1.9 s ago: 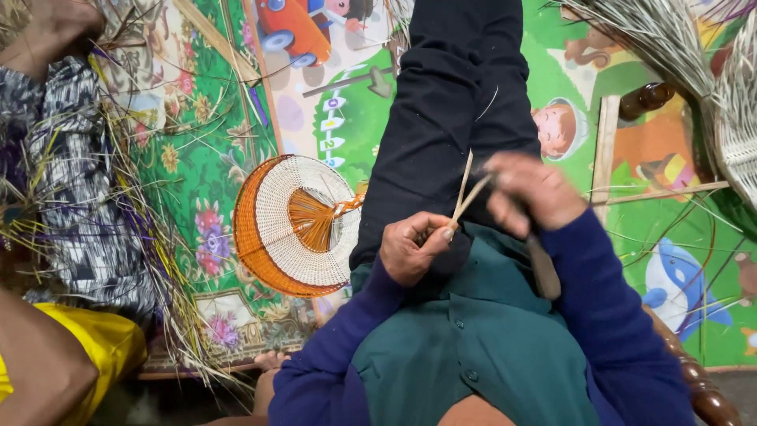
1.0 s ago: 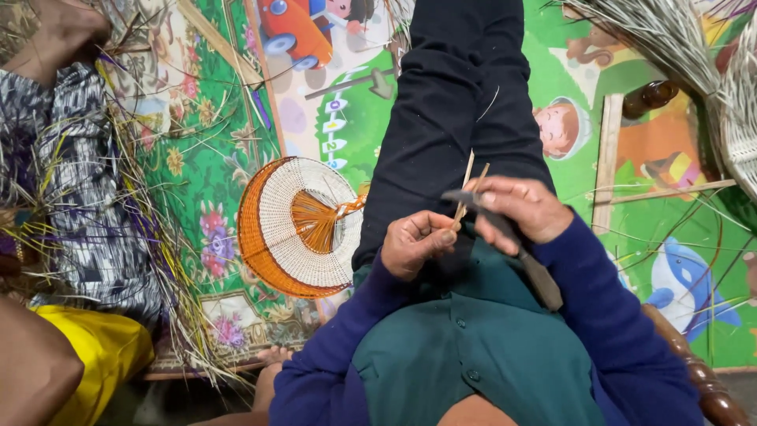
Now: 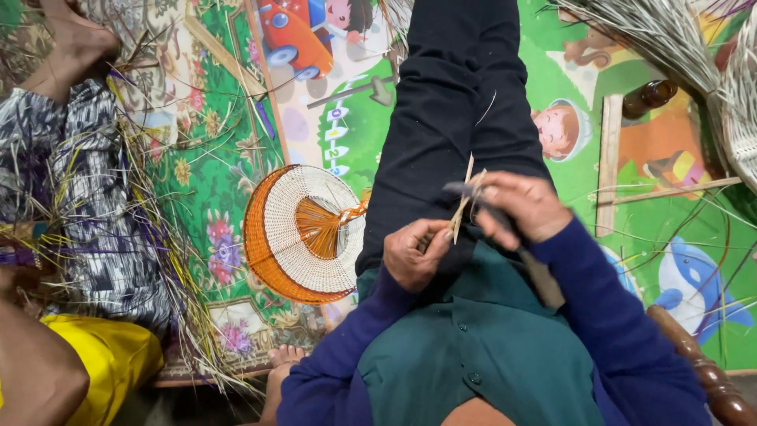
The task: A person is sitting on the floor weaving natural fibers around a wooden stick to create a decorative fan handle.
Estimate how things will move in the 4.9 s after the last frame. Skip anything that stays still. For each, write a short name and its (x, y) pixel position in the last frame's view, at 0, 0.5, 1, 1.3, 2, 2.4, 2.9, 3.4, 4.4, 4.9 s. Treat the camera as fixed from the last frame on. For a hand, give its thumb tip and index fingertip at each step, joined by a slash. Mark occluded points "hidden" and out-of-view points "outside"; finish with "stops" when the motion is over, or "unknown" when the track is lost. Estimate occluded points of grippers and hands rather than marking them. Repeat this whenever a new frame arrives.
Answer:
knife with wooden handle: (513, 234) (546, 230) (502, 221) (529, 216) (501, 229) (536, 228) (508, 244) (575, 194) (579, 191) (499, 243)
thin wooden stick: (465, 204) (405, 176) (420, 190) (457, 189) (465, 187) (461, 189) (471, 198) (461, 200) (461, 202) (475, 204)
left hand: (450, 231)/(451, 229) (419, 195)/(418, 179) (444, 186)/(441, 180) (434, 205)/(440, 197) (450, 219)/(455, 213) (446, 223)/(454, 219) (450, 227)/(456, 231) (444, 229)/(449, 228) (444, 230)/(451, 229) (452, 226)/(452, 210)
right hand: (493, 197)/(472, 183) (537, 190)/(513, 172) (488, 186)/(469, 166) (510, 172)/(493, 153) (480, 196)/(461, 181) (517, 178)/(496, 159) (486, 212)/(461, 200) (565, 146)/(542, 126) (579, 142)/(561, 112) (484, 216)/(459, 202)

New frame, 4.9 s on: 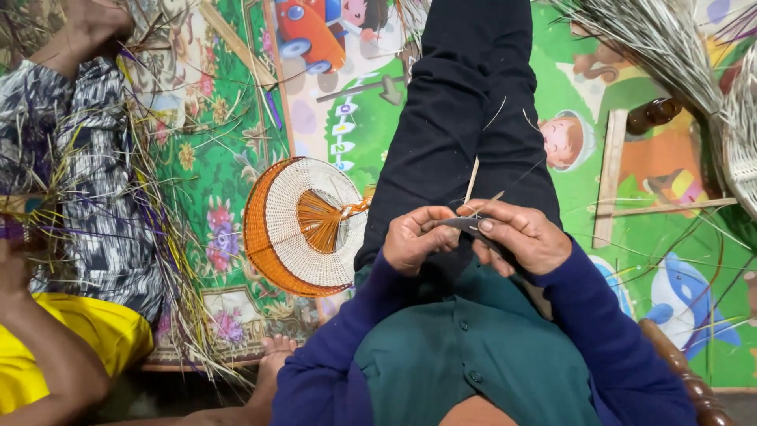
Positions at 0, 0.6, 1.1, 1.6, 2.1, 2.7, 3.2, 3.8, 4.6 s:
knife with wooden handle: (503, 251) (502, 252) (523, 236) (513, 242) (512, 233) (496, 243) (505, 240) (523, 238) (510, 234)
thin wooden stick: (479, 211) (480, 206) (475, 214) (466, 193) (490, 184) (474, 186) (479, 191) (466, 188) (466, 197)
left hand: (454, 231)/(455, 215) (461, 238)/(461, 231) (459, 243)/(461, 236) (448, 228)/(448, 216) (422, 223)/(438, 220) (450, 216)/(453, 212) (453, 227)/(455, 225) (447, 221)/(457, 219) (446, 222)/(450, 221)
right hand: (490, 224)/(465, 208) (488, 222)/(464, 207) (520, 188)/(501, 174) (508, 211)/(485, 183) (504, 195)/(483, 175) (480, 207)/(458, 191) (491, 205)/(469, 191) (512, 192)/(492, 170) (494, 189)/(477, 178)

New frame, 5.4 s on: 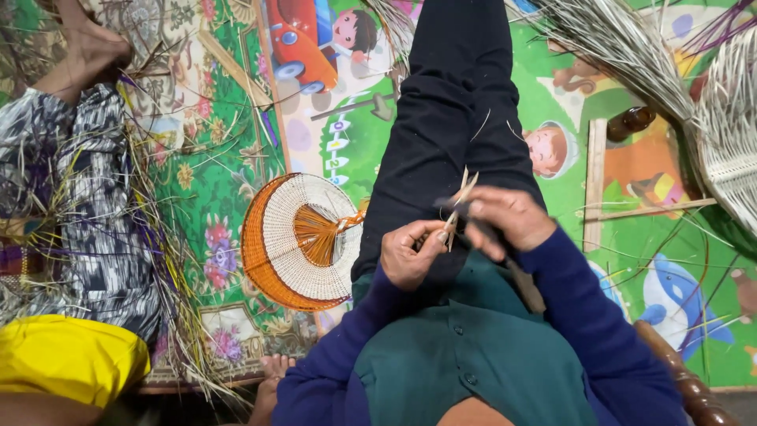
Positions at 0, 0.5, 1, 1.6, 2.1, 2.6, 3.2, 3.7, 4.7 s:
knife with wooden handle: (502, 243) (529, 239) (503, 242) (534, 237) (512, 240) (505, 243) (507, 243) (517, 233) (507, 228)
right hand: (483, 206)/(465, 190) (513, 193)/(493, 175) (482, 208)/(466, 200) (520, 186)/(503, 166) (488, 203)/(475, 200) (491, 209)/(470, 190) (489, 207)/(469, 194) (500, 191)/(482, 180) (488, 194)/(462, 168)

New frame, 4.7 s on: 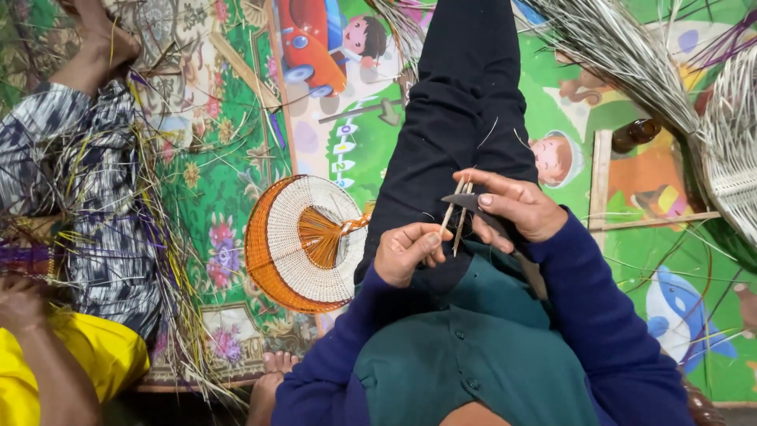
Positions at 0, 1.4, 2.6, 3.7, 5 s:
knife with wooden handle: (506, 234) (540, 218) (489, 249) (488, 248) (496, 251)
left hand: (437, 235)/(445, 233) (435, 229)/(437, 220) (452, 231)/(457, 219) (455, 226)/(450, 235) (448, 223)/(451, 231)
right hand: (488, 200)/(463, 174) (541, 160)/(527, 147) (473, 221)/(461, 182) (472, 222)/(457, 198) (481, 216)/(464, 203)

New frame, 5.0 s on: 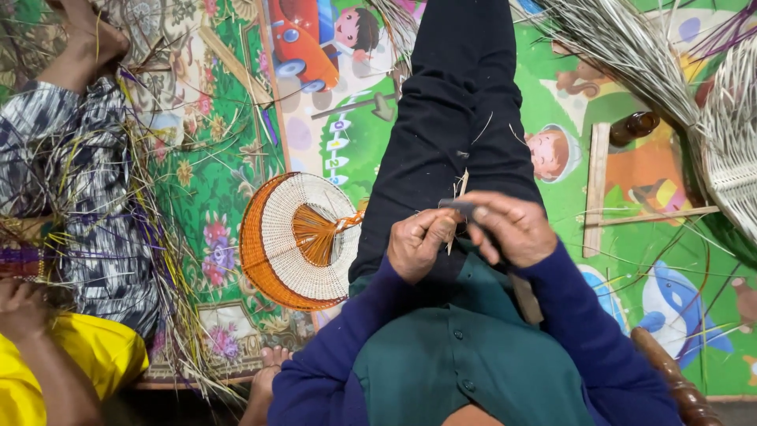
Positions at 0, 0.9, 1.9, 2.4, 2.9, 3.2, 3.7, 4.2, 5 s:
knife with wooden handle: (499, 246) (495, 252) (492, 249) (492, 244) (493, 246) (494, 244) (495, 243) (521, 226) (503, 248)
left hand: (450, 218)/(453, 226) (450, 223)/(458, 198) (455, 215)/(465, 216) (458, 210)/(460, 228) (462, 213)/(463, 235) (460, 210)/(461, 232) (466, 207)/(463, 220) (443, 195)/(459, 193) (466, 222)/(476, 212)
right hand: (484, 211)/(466, 197) (479, 220)/(463, 188) (477, 216)/(463, 189) (477, 210)/(464, 191) (477, 213)/(464, 188) (479, 209)/(464, 190) (481, 208)/(469, 191) (518, 182)/(512, 154) (488, 216)/(474, 183)

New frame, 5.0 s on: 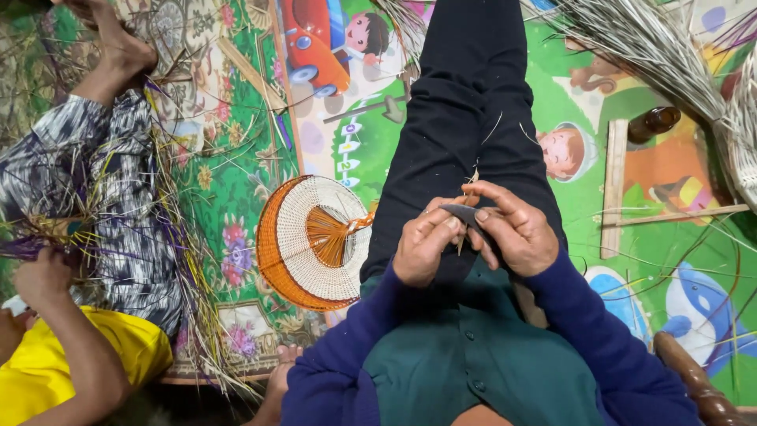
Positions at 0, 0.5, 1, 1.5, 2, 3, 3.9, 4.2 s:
knife with wooden handle: (502, 248) (498, 247) (498, 245) (523, 226) (500, 253) (498, 248) stops
left hand: (462, 224)/(472, 213) (464, 218)/(473, 212) (462, 214)/(467, 225) (451, 209)/(464, 201) (455, 221)/(462, 193) (462, 216)/(465, 223) (452, 217)/(457, 194) (457, 219)/(459, 199)
right hand: (485, 217)/(470, 185) (484, 214)/(469, 192) (483, 212)/(469, 196) (522, 182)/(510, 158) (483, 219)/(467, 185) (483, 213)/(467, 197) (481, 214)/(465, 182) (481, 214)/(463, 191)

